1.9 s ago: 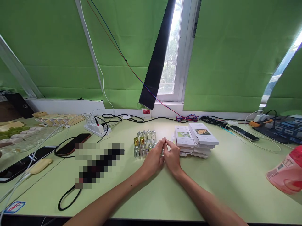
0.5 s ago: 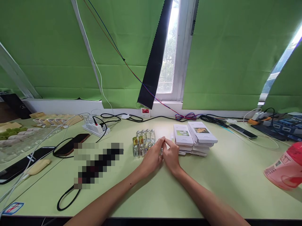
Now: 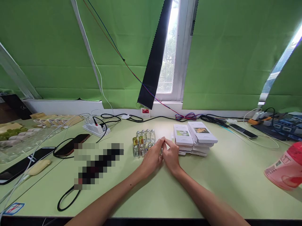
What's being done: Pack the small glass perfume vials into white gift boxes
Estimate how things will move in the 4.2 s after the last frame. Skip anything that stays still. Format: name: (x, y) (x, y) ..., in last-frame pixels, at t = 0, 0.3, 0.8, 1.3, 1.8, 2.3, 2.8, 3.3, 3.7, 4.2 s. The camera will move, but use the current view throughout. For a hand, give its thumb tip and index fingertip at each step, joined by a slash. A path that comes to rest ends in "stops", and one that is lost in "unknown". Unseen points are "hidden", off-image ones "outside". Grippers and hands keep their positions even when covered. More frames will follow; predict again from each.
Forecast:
small glass perfume vial with gold cap: (161, 151) (161, 151) (161, 148) (162, 147) (163, 146) (164, 145) stops
left hand: (160, 156)/(168, 138) (161, 156)/(167, 138) (160, 157)/(163, 135) (161, 156)/(162, 135) (161, 156)/(164, 136) (161, 156)/(166, 138) (161, 156)/(166, 137) (164, 158)/(163, 135) (158, 156)/(162, 146) (158, 159)/(161, 162)
right hand: (164, 141)/(159, 143) (163, 141)/(159, 143) (162, 140)/(159, 141) (162, 141)/(159, 143) (163, 142)/(159, 141) (163, 142)/(160, 139) (163, 142)/(160, 138) (161, 144)/(162, 136) (163, 143)/(164, 135) (162, 145)/(165, 134)

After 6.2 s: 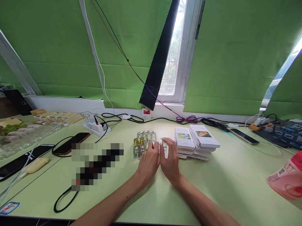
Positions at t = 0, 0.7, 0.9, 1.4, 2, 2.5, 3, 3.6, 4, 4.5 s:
left hand: (156, 150)/(158, 150) (157, 151)/(160, 141) (157, 151)/(160, 141) (157, 152)/(161, 141) (159, 150)/(160, 140) (162, 154)/(162, 156) (162, 154)/(163, 155) stops
right hand: (163, 147)/(161, 140) (162, 150)/(156, 147) (161, 150)/(156, 144) (161, 149)/(157, 144) (164, 143)/(161, 142) (169, 141)/(166, 136) (168, 141)/(163, 134) (168, 141)/(162, 134) (167, 141)/(161, 135) (166, 140)/(161, 137)

